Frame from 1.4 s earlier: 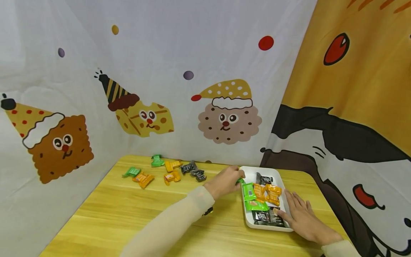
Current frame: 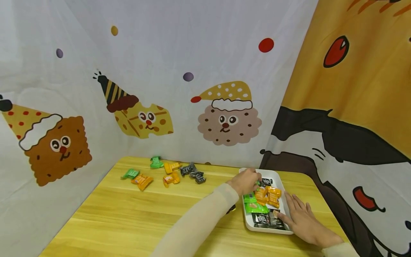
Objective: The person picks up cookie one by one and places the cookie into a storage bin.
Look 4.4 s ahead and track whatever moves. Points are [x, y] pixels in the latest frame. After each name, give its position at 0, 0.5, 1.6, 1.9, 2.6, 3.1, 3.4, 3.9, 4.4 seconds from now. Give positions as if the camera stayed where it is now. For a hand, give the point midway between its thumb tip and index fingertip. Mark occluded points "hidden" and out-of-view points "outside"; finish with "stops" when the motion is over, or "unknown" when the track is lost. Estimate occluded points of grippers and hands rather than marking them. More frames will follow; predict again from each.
green wrapped cookie: [256, 186] [253, 184] [248, 182] stops
left hand: [261, 185] [255, 185] [215, 180] [203, 179] [165, 173] [147, 172] [140, 172] [131, 174] [132, 174]

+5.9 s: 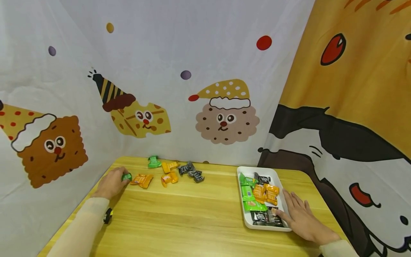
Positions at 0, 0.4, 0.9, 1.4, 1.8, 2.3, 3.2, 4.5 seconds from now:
green wrapped cookie: [127, 177] [124, 177] [126, 173] [140, 172] [153, 176] [172, 180] [204, 189] [259, 197]
left hand: [127, 179] [125, 178] [127, 175] [142, 174] [156, 177] [175, 182] [208, 189] [262, 198]

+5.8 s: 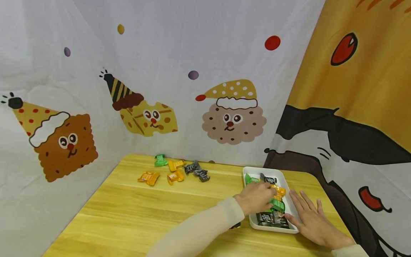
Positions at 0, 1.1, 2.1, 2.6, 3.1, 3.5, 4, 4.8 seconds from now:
black wrapped cookie: [202, 175] hidden [206, 176] [205, 177] [205, 176] [209, 174] [222, 172] [247, 173]
left hand: [277, 202] [216, 178] [209, 177] [209, 178] [210, 177] [213, 175] [227, 172] [251, 173]

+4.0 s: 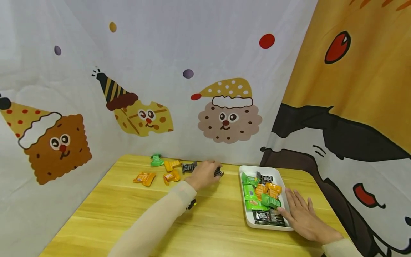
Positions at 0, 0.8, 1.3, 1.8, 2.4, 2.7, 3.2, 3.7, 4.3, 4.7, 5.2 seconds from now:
black wrapped cookie: [218, 171] [244, 172] [259, 175] [269, 181] [267, 186] stops
left hand: [223, 172] [247, 172] [262, 176] [273, 183] [268, 182] [254, 179] [226, 174] [203, 170] [195, 172] [194, 174] [194, 176]

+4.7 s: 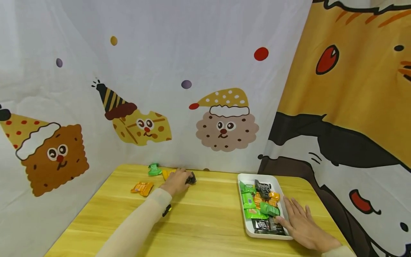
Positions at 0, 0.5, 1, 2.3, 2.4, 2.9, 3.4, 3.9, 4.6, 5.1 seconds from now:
black wrapped cookie: [191, 178] [191, 180] [193, 181] [213, 181] [215, 180] [224, 180] [235, 179] [247, 179] [255, 180] [251, 182]
left hand: [192, 182] [192, 184] [193, 184] [214, 183] [216, 183] [225, 182] [236, 182] [247, 181] [255, 181] [249, 182]

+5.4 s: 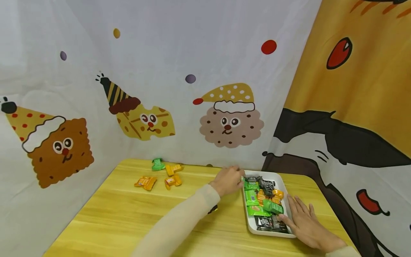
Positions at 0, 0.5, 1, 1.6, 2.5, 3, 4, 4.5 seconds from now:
left hand: [244, 179] [226, 182] [208, 182] [188, 182] [178, 184] stops

